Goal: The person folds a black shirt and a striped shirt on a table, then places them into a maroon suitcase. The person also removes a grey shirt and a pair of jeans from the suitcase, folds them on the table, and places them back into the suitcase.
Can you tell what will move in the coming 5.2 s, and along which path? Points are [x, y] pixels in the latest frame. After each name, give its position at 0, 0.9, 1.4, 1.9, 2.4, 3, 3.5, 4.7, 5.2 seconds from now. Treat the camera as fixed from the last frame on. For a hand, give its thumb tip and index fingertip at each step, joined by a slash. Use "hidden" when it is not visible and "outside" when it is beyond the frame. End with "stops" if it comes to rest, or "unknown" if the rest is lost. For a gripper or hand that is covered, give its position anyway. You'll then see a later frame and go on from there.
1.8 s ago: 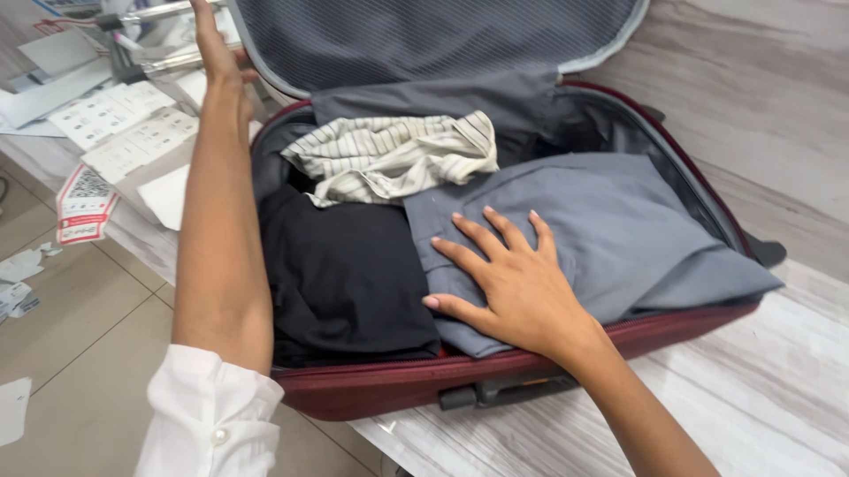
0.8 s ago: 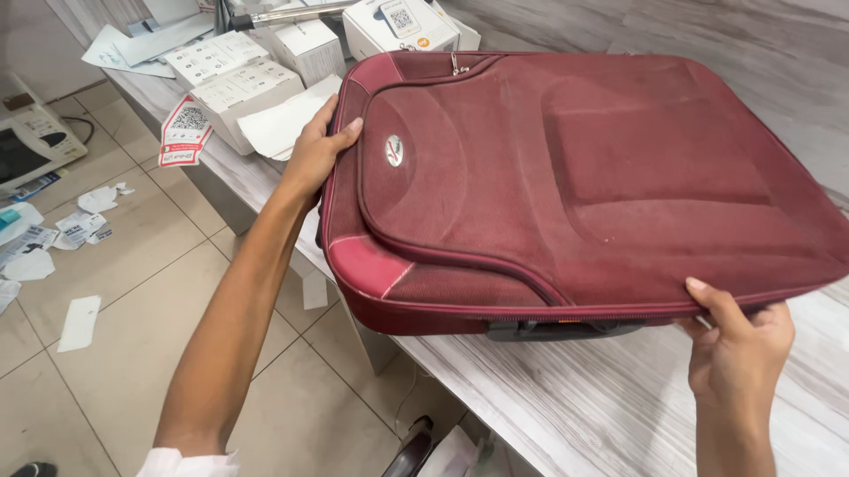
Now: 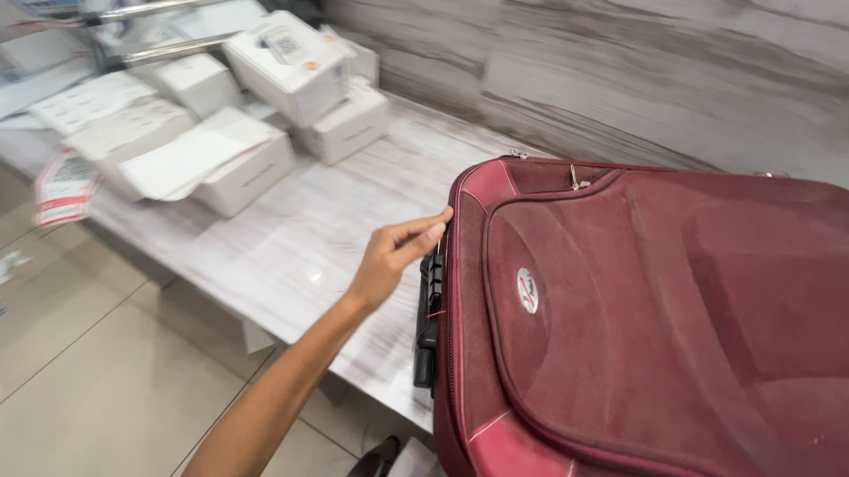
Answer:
maroon suitcase: [677, 331] [725, 340] [705, 330] [678, 330] [682, 352] [681, 335] [686, 337] [748, 360] [708, 350]
left hand: [435, 225]/[447, 212] [516, 134]/[514, 129] [486, 130]/[478, 128] [418, 216]/[414, 212] [421, 243]/[411, 246] [425, 229]/[409, 231] [422, 366]/[409, 359] [623, 471]/[623, 397] [617, 472]/[618, 413]

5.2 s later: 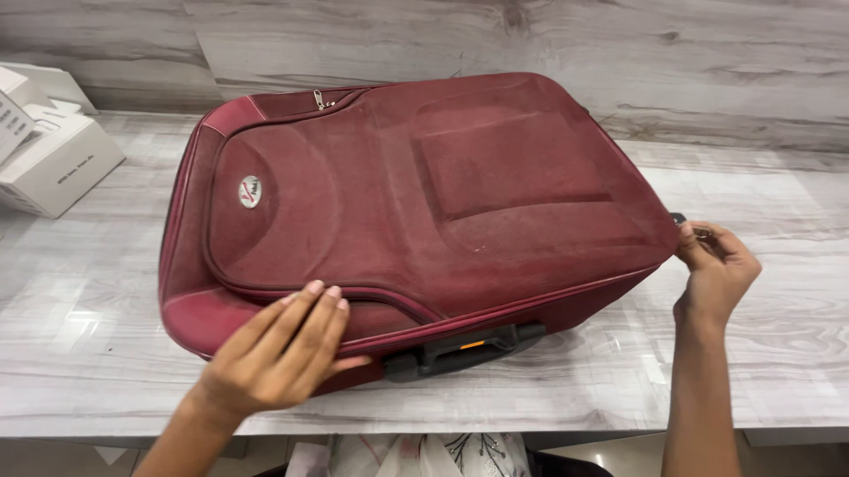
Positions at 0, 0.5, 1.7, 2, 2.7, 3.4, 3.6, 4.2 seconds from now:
maroon suitcase: [418, 225] [426, 217] [433, 238] [431, 234] [435, 231] [425, 223] [423, 214] [413, 221]
left hand: [358, 345]/[334, 297] [233, 240]/[218, 199] [566, 391]/[561, 370] [571, 395]/[563, 366] [545, 418]/[498, 343] [615, 372]/[554, 317] [624, 374]/[576, 307] [333, 287]/[298, 212]
right hand: [683, 228]/[687, 226] [570, 406]/[572, 406] [600, 152]/[605, 144] [592, 150]/[589, 142] [659, 200]/[669, 204] [655, 346]/[660, 352] [648, 379]/[658, 385] [627, 346]/[624, 351]

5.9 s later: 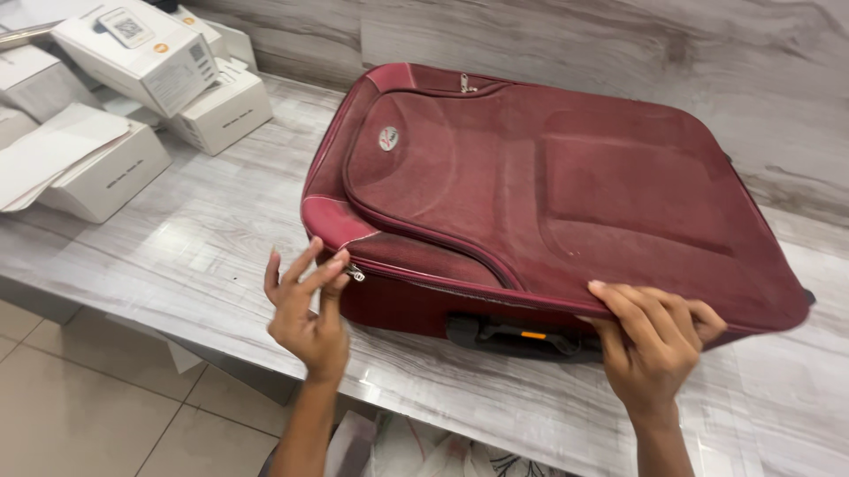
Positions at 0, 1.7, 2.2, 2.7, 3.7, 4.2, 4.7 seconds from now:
maroon suitcase: [544, 219] [475, 213] [464, 207] [425, 191] [368, 199] stops
grey trousers: hidden [469, 192] [469, 192] [469, 192] [469, 192] [435, 157] [574, 201]
left hand: [340, 268]/[339, 262] [255, 39]/[255, 59] [238, 111]/[248, 107] [220, 173]/[228, 144] [291, 201]/[242, 166] [379, 306]/[332, 217] [382, 285]/[338, 202]
right hand: [595, 307]/[601, 289] [519, 103]/[537, 29] [663, 205]/[685, 205] [658, 201]/[660, 175] [493, 190]/[524, 150] [537, 130]/[535, 114] [831, 220]/[841, 210]

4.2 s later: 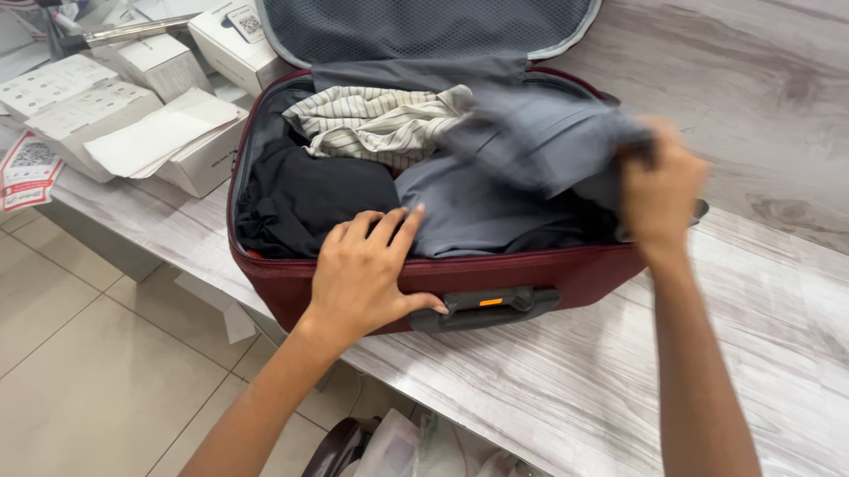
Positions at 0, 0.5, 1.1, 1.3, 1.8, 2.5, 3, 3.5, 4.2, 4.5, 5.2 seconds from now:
grey trousers: [524, 166] [657, 230] [754, 241] outside [830, 398] [838, 422] [758, 425] [822, 432] outside outside outside
left hand: [448, 310]/[413, 213] [454, 289]/[421, 200] [552, 209]/[566, 200] [690, 225]/[712, 212] [726, 455]/[725, 442] [553, 431]/[574, 389] [445, 373]/[423, 340] [649, 446]/[634, 353] [649, 400]/[684, 366] outside/[718, 427] outside
right hand: [633, 150]/[632, 133] outside [768, 236]/outside [662, 256]/[777, 180] [757, 443]/[774, 403] outside outside [814, 367]/outside outside outside outside

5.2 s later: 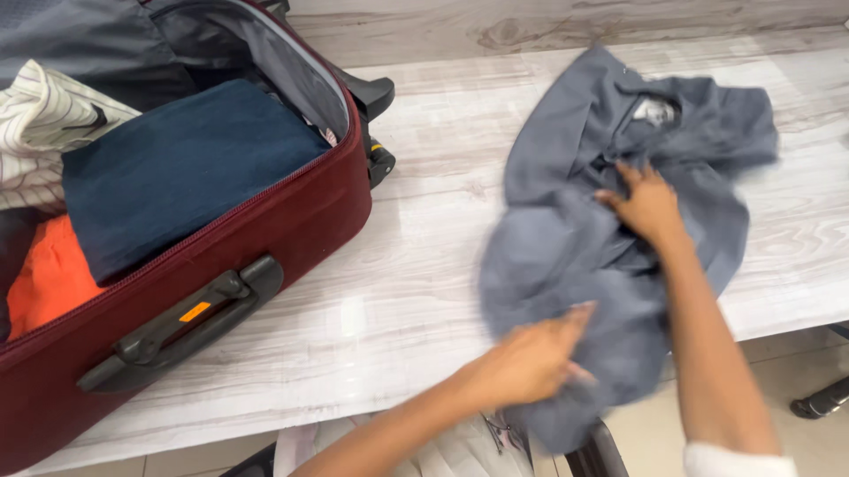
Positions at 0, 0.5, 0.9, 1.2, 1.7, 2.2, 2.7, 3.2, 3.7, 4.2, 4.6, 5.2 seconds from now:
grey trousers: [617, 232] [661, 227] [750, 211] [739, 192] [654, 239] stops
dark blue jeans: [186, 175] [186, 175] [186, 175] [186, 175] [186, 175] [211, 167] [260, 104] [424, 93] [459, 52] [516, 254] [530, 255] [510, 266]
left hand: [562, 375]/[562, 342] [613, 356]/[596, 298] [640, 435]/[656, 364] [622, 467]/[657, 417] [457, 380]/[454, 348] [181, 339]/[51, 323] [181, 331]/[57, 323] [232, 303]/[100, 276] [351, 45]/outside [480, 322]/[488, 280] [430, 321]/[391, 268] [394, 323]/[370, 302]
right hand: [592, 193]/[624, 167] [658, 264]/[657, 218] [664, 225]/[688, 178] [632, 190]/[644, 168] [465, 186]/[479, 148] [100, 300]/[144, 217] [258, 44]/[262, 28] [608, 103]/[582, 70] [694, 92]/[655, 43] [665, 233]/[658, 211] [648, 244]/[690, 223] [599, 242]/[639, 228]

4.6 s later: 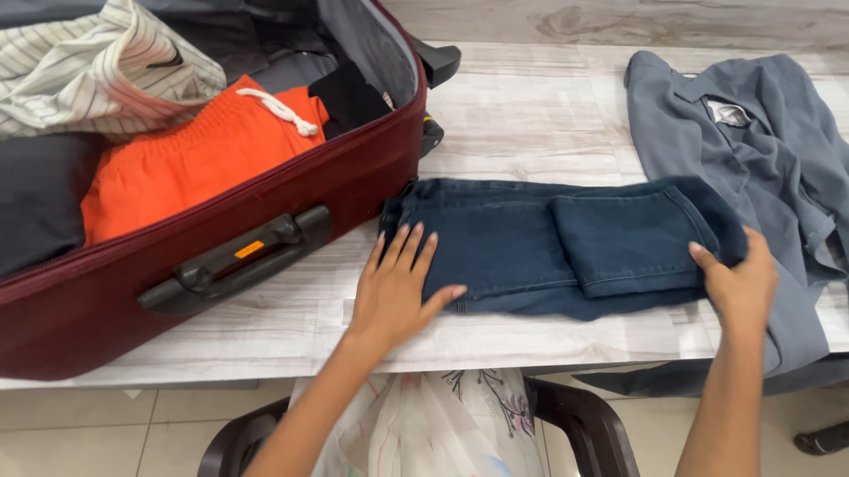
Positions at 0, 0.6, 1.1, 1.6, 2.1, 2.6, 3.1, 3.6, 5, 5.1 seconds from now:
dark blue jeans: [564, 245] [541, 254] [533, 253] [539, 251] [578, 258] [588, 260] [542, 283] [562, 342] [551, 196] [579, 198]
left hand: [462, 288]/[429, 233] [425, 286]/[404, 262] [479, 265]/[467, 223] [436, 268]/[439, 241] [407, 308]/[368, 260] [397, 285]/[374, 253] [384, 359]/[409, 365] [362, 339]/[374, 343] [540, 165]/[550, 121] [570, 133]/[589, 97]
right hand: [688, 250]/[736, 234] [636, 243]/[680, 234] [605, 205]/[639, 208] [525, 257]/[509, 208] [819, 210]/[813, 211] [729, 217]/[843, 197] [660, 248]/[641, 227] [540, 326]/[554, 277] [642, 330]/[621, 302] [623, 371]/[596, 339]

